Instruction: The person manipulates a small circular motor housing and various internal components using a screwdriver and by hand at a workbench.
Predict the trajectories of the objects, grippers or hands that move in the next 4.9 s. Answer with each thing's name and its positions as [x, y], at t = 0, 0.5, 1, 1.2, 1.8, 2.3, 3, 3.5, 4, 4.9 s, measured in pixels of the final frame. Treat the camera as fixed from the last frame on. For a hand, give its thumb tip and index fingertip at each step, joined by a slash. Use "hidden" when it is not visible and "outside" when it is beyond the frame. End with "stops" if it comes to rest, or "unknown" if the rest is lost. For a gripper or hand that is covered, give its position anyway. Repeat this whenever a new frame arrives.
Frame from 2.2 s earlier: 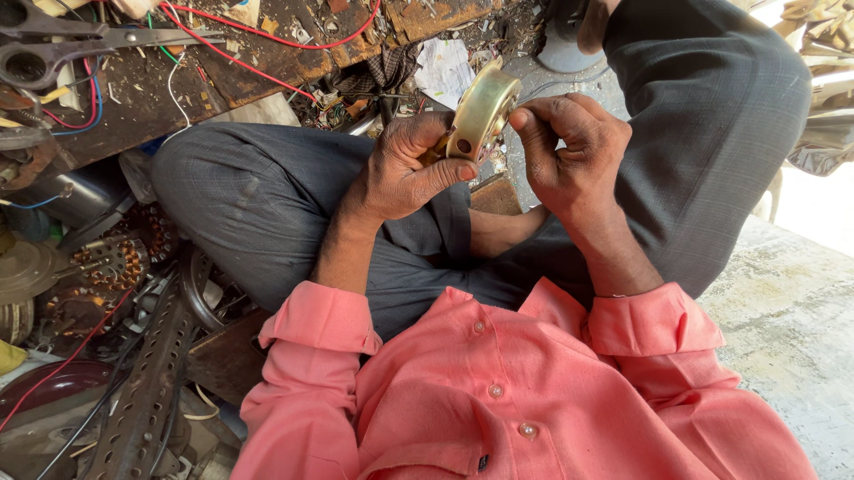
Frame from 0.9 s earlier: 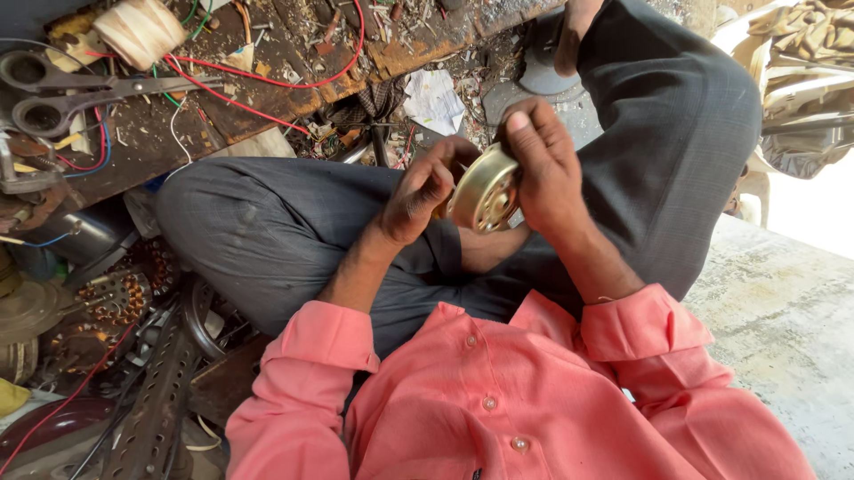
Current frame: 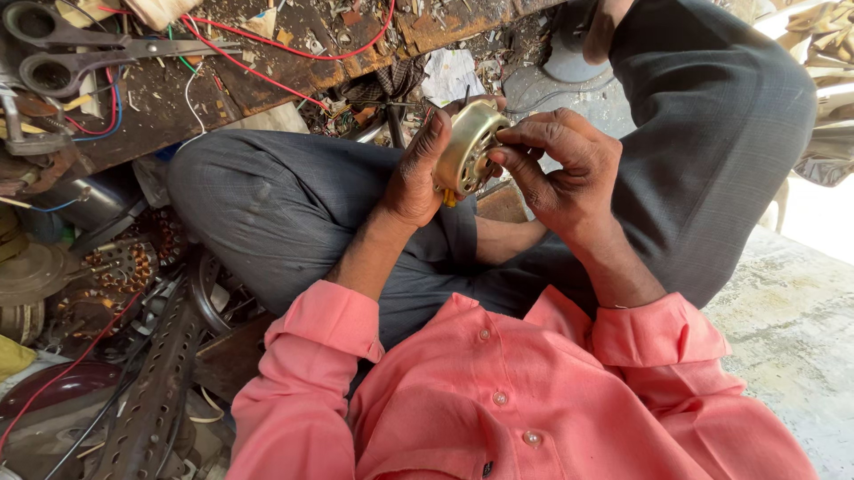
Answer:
round brass motor housing: [471, 148] [474, 140] [477, 141] [479, 142] [474, 138] [464, 106] [431, 100] [422, 109] [428, 124] [424, 121]
small yellow screwdriver: [447, 199] [443, 188] hidden hidden hidden hidden [413, 160] [420, 174] [429, 186] [431, 182]
left hand: [432, 115]/[493, 100] [451, 127]/[487, 93] [462, 134]/[485, 92] [467, 134]/[485, 90] [463, 129]/[482, 93] [451, 90]/[476, 71] [406, 69]/[442, 52] [356, 58]/[442, 67] [365, 76]/[453, 73] [358, 79]/[448, 70]
right hand: [491, 153]/[504, 132] [496, 142]/[507, 126] [496, 139]/[505, 131] [500, 134]/[507, 135] [504, 126]/[507, 140] [512, 91]/[503, 112] [475, 121]/[483, 122] [479, 121]/[468, 129] [462, 154]/[458, 151] [463, 147]/[457, 133]

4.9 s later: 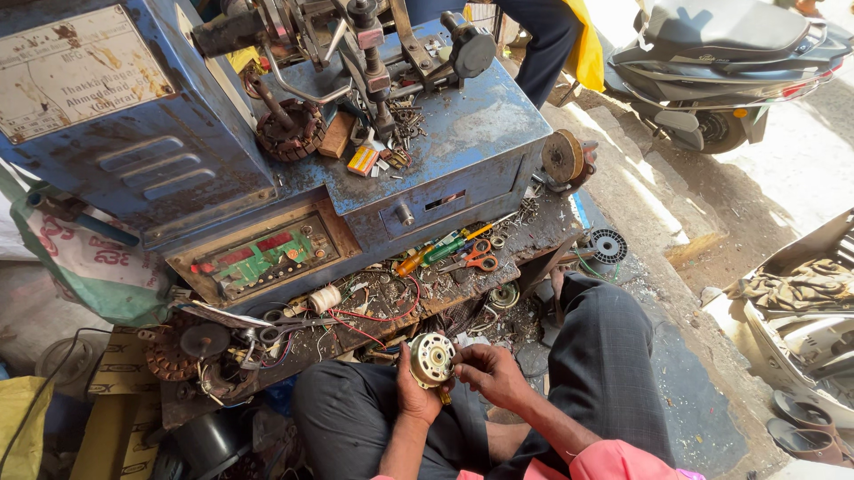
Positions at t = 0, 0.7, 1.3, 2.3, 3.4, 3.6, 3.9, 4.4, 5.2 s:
round brass motor housing: [432, 359] [432, 355] [433, 355] [438, 366] [441, 365] [443, 364] [444, 363] [445, 363] [451, 363]
left hand: [397, 342]/[440, 334] [398, 343]/[437, 333] [397, 341]/[441, 329] [400, 363]/[442, 339] [411, 363]/[442, 339] [411, 362]/[443, 339] [414, 362]/[444, 341] [420, 362]/[444, 342] [430, 362]/[451, 340]
right hand: [457, 369]/[453, 364] [455, 375]/[452, 368] [459, 374]/[454, 368] [466, 375]/[466, 368] [461, 366]/[458, 360] [460, 367]/[458, 359] [460, 366]/[460, 358] [461, 365]/[465, 365] [469, 357]/[484, 375]

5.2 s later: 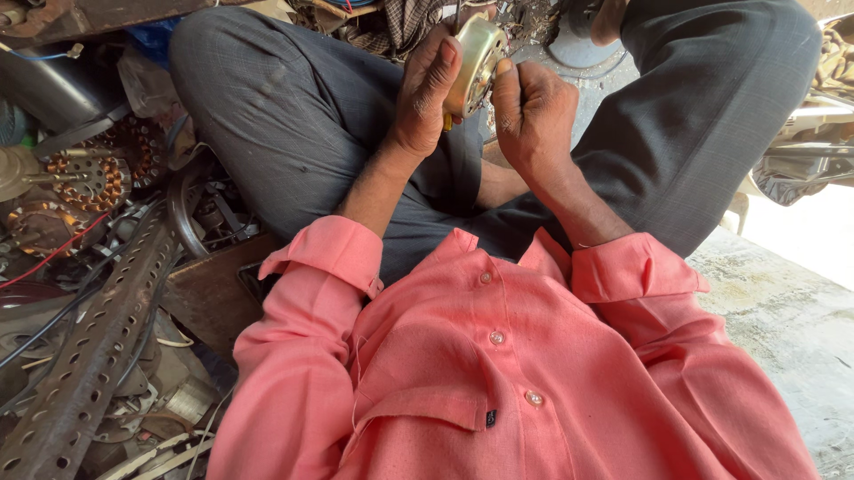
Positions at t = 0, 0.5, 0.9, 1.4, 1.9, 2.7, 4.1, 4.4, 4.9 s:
round brass motor housing: [475, 67] [470, 61] [461, 53] [465, 56] [468, 61] [470, 63] [460, 60] [464, 67] [471, 63]
left hand: [445, 51]/[487, 18] [429, 40]/[481, 15] [413, 30]/[471, 2] [422, 33]/[474, 6] [430, 36]/[476, 18] [446, 50]/[481, 12] [402, 27]/[479, 10] [416, 36]/[476, 17] [435, 41]/[477, 22]
right hand: [503, 64]/[508, 102] [492, 68]/[499, 74] [489, 81]/[493, 65] [493, 74]/[497, 63] [492, 72]/[498, 70] [497, 65]/[499, 90] [499, 84]/[507, 78] [465, 107]/[475, 91] [472, 101]/[482, 90]

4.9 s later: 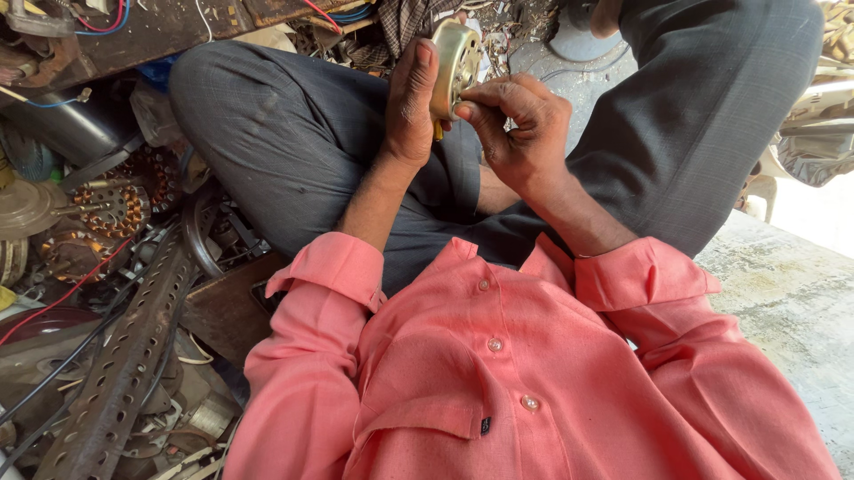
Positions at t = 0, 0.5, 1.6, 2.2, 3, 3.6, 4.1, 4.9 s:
round brass motor housing: [455, 68] [455, 69] [468, 80] [469, 85] [462, 84] [467, 68] [466, 61] [459, 56]
left hand: [415, 51]/[458, 26] [419, 49]/[458, 24] [441, 68]/[474, 33] [446, 76]/[474, 50] [449, 69]/[457, 71] [453, 44]/[478, 26] [455, 32]/[482, 13] [454, 33]/[478, 10]
right hand: [458, 106]/[467, 94] [460, 102]/[469, 95] [498, 75]/[502, 56] [493, 82]/[498, 67] [494, 79]/[503, 69] [498, 53]/[498, 59] [497, 42]/[492, 58] [495, 35]/[484, 56]

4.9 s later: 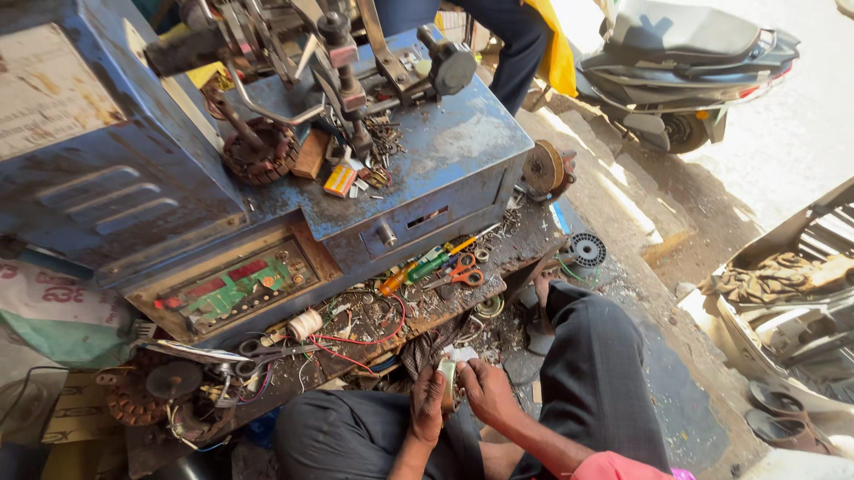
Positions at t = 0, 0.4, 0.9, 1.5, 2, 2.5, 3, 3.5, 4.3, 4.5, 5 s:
small yellow screwdriver: hidden hidden [439, 418] [439, 419] [440, 418] [441, 419] hidden hidden [429, 386] [427, 389] [429, 395]
left hand: [437, 374]/[450, 357] [431, 369]/[451, 361] [400, 366]/[436, 356] [401, 365]/[438, 357] [396, 367]/[438, 356] [394, 367]/[438, 354] [430, 372]/[438, 353] [473, 388]/[437, 352] [456, 391]/[444, 374] [457, 392]/[443, 376] [450, 392]/[440, 376]
right hand: [461, 366]/[463, 378] [458, 367]/[465, 374] [460, 366]/[464, 370] [459, 371]/[461, 372] [462, 370]/[462, 371] [460, 367]/[462, 371] [468, 359]/[464, 365] [479, 353]/[473, 362] [473, 379]/[475, 366] [463, 385]/[462, 369] [491, 338]/[490, 332]

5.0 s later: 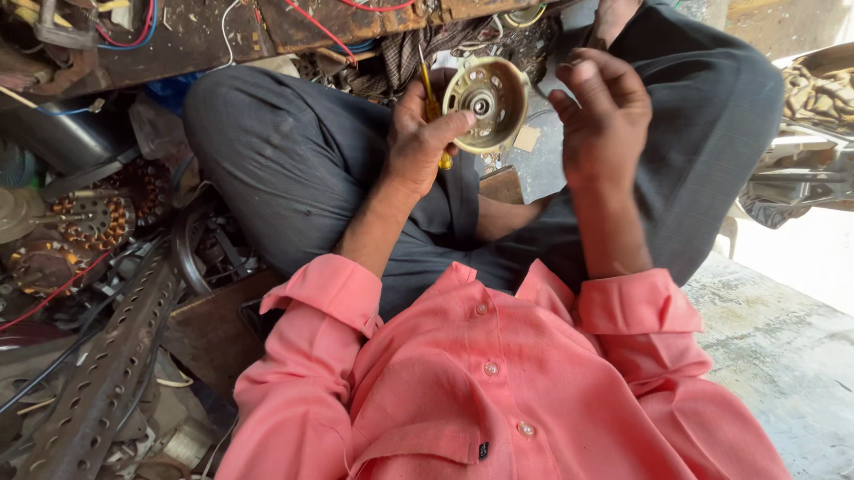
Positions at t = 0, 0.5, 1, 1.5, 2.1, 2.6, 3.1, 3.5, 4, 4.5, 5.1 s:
round brass motor housing: [486, 104] [491, 105] [496, 109] [495, 110] [498, 128] [497, 127] [495, 125] [498, 119] [495, 106] [500, 116] [498, 133]
small yellow screwdriver: [432, 107] [435, 109] [443, 108] [445, 110] [455, 121] [457, 122] [460, 123] [454, 116] [433, 107] [434, 108] [460, 136]
thin metal pin: [566, 64] [543, 80] hidden hidden hidden hidden hidden hidden hidden hidden hidden
left hand: [466, 118]/[457, 86] [470, 120]/[464, 76] [490, 132]/[479, 82] [490, 135]/[480, 83] [504, 139]/[488, 103] unknown
right hand: [579, 72]/[581, 59] [541, 93]/[555, 75] [499, 104]/[508, 88] [505, 104]/[508, 93] unknown

